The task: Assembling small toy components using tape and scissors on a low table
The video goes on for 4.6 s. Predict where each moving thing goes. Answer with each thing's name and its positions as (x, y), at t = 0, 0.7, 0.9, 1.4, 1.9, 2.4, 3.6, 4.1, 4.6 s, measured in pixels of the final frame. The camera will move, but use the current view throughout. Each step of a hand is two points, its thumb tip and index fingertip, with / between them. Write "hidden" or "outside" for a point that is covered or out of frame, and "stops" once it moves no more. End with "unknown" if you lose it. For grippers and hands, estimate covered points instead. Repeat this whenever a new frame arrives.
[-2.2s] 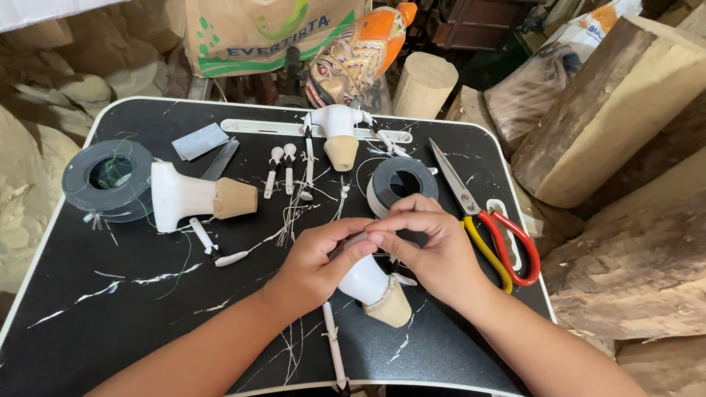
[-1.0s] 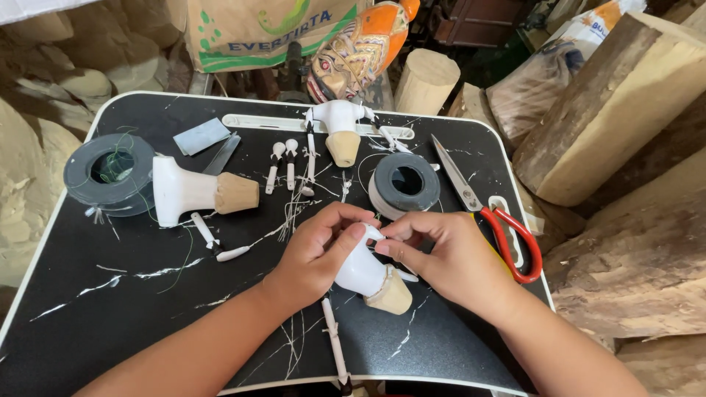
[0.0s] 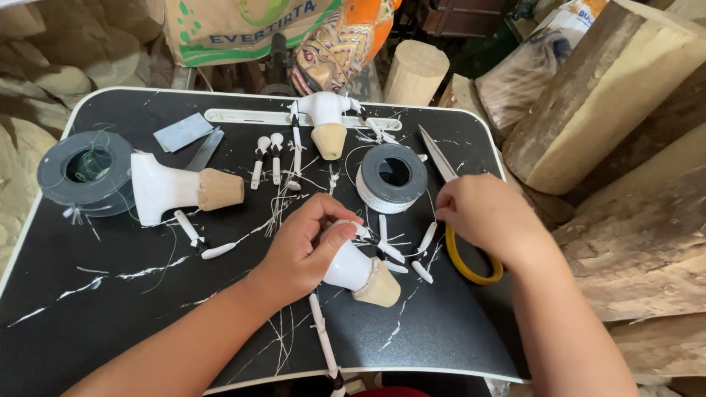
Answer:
length of white string: (406, 224) (447, 167) (431, 172) (395, 183) (412, 212) (385, 235) (370, 224) (401, 213) (388, 237)
left hand: (351, 225)/(353, 221) (355, 231)/(355, 227) (354, 233)/(354, 227) (354, 230)/(357, 205) (355, 229)/(356, 215) (355, 229)/(356, 219) (356, 229)/(362, 225) stops
right hand: (440, 212)/(443, 213) (499, 133)/(503, 137) (592, 135)/(585, 148) (397, 190)/(397, 186) (425, 217)/(432, 219) (397, 237)/(405, 248) (371, 217)/(365, 211) (433, 180)/(431, 164) (406, 250)/(407, 246)

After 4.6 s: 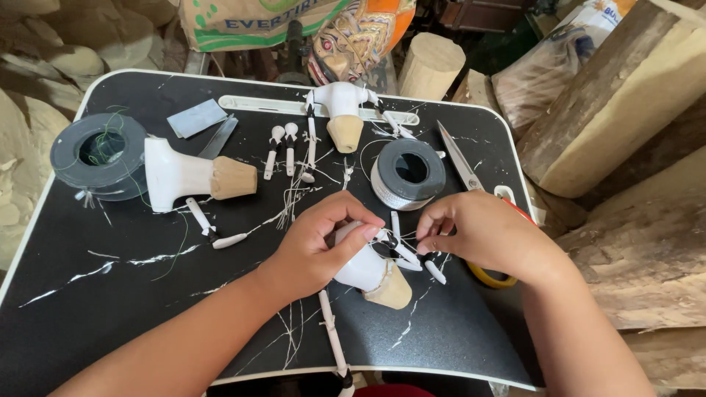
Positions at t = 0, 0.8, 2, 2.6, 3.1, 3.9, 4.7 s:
length of white string: (404, 235) (403, 235) (386, 236) (393, 227) (407, 229) (402, 233) (401, 240)
right hand: (421, 249)/(421, 245) (418, 253)/(419, 248) (415, 258)/(377, 202) (407, 258)/(383, 236) (428, 252)/(409, 228) (424, 274)/(403, 208) (386, 266)/(377, 210)

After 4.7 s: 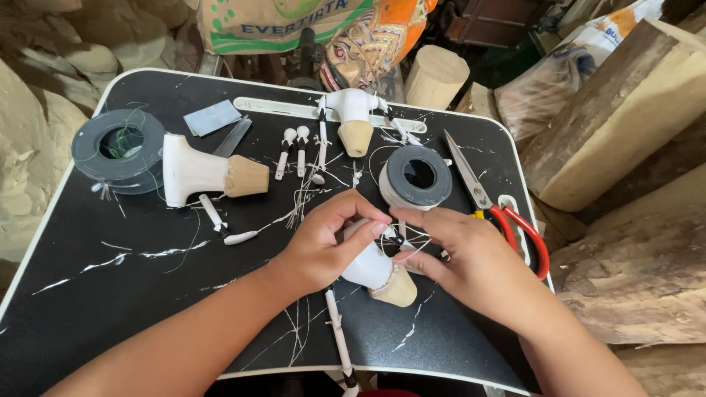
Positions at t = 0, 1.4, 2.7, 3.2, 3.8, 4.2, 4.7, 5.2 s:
length of white string: (410, 243) (406, 216) (415, 234) (415, 231) (407, 232) stops
left hand: (381, 226)/(385, 227) (378, 222)/(382, 223) (378, 224)/(381, 222) (353, 203)/(381, 206) (331, 221)/(345, 191) (326, 229)/(327, 229) (341, 240)/(342, 241) (347, 236)/(347, 234)
right hand: (395, 267)/(388, 213) (405, 225)/(388, 210) (399, 230)/(391, 225) (390, 233)/(385, 230) stops

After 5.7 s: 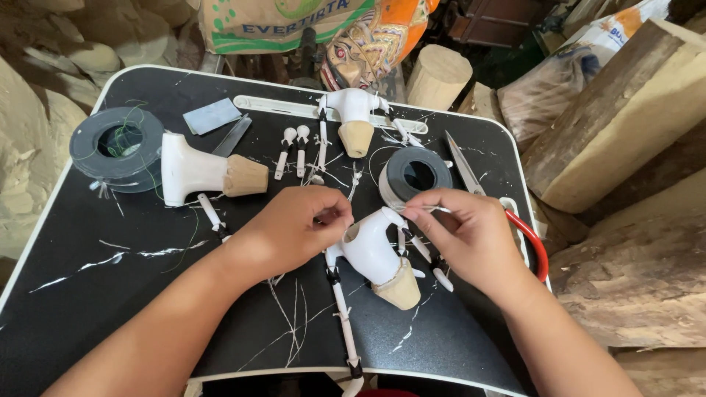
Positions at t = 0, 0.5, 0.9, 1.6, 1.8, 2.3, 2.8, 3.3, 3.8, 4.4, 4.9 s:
white puppet torso with wooden base and jointed arms: (376, 257) (380, 255) (372, 254) (368, 258) (362, 264) (375, 276) (362, 273) (361, 266) (363, 267) (356, 256) (369, 261)
length of white string: (428, 208) (420, 205) (393, 208) (348, 216) (352, 222) (360, 233) (350, 230) (406, 225) (395, 227) (391, 210) (357, 215)
left hand: (347, 223)/(349, 226) (341, 204)/(344, 211) (322, 179)/(332, 186) (314, 179)/(318, 183) (309, 180)/(319, 180) (310, 175)/(318, 176) (341, 221)/(352, 215) (339, 224)/(339, 235) (341, 224)/(337, 230) (341, 197)/(340, 209) (349, 200)/(348, 210)
right hand: (412, 213)/(406, 208) (408, 210)/(400, 208) (405, 206)/(398, 201) (376, 249)/(371, 212) (376, 251)/(385, 194) (385, 239)/(373, 227) (377, 241)/(370, 233) (441, 205)/(408, 197) (405, 230)/(400, 224) (401, 216)/(389, 208) (376, 226)/(377, 220)

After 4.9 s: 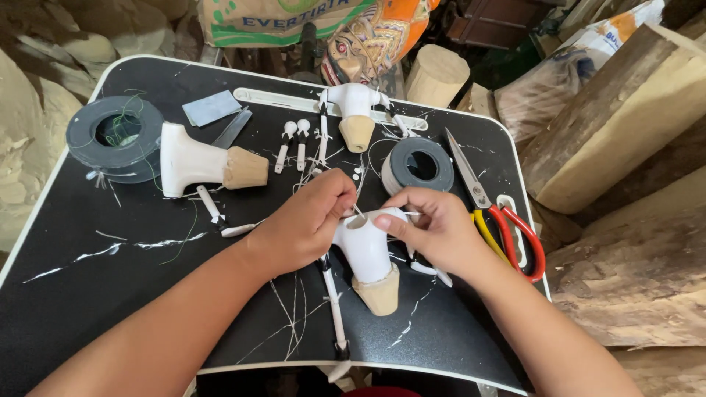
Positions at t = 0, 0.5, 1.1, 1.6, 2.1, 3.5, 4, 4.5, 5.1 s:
white puppet torso with wooden base and jointed arms: (368, 257) (368, 253) (371, 252) (372, 252) (376, 250) stops
left hand: (349, 196)/(348, 205) (360, 205)/(352, 217) (343, 181)/(325, 151) (334, 215)/(344, 210) (333, 186)/(336, 187) (341, 198)/(334, 199) (333, 205)/(329, 214) (309, 176)/(314, 174) (237, 131)/(270, 117)
right hand: (377, 222)/(377, 215) (383, 212)/(380, 211) stops

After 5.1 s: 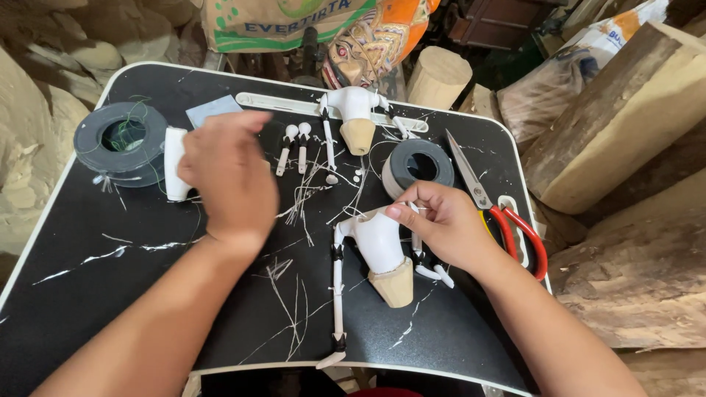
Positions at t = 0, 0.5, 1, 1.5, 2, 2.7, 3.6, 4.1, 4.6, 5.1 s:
white puppet torso with wooden base and jointed arms: (382, 250) (383, 250) (375, 250) (363, 253) (353, 274) (348, 268) (355, 272) stops
length of white string: (353, 211) (359, 214) (357, 212) (416, 214) (405, 228) (381, 223) (363, 210) (354, 218) (354, 220) (353, 224)
left hand: (241, 136)/(272, 121) (347, 212)/(348, 214) (351, 193)/(355, 206) (349, 189)/(353, 205) (353, 192)/(352, 211) (353, 199)/(356, 208) (370, 208)/(369, 195) (349, 229)/(349, 222) (349, 231)/(348, 224) (345, 223)/(338, 236)
right hand: (387, 213)/(388, 213) (385, 211)/(387, 212) (416, 205)/(400, 174) (396, 213)/(398, 218) (382, 220)/(387, 226) (385, 227)/(379, 216) (363, 223)/(383, 194) (361, 217)/(359, 215) (358, 221)/(357, 222) (362, 219)/(361, 217)

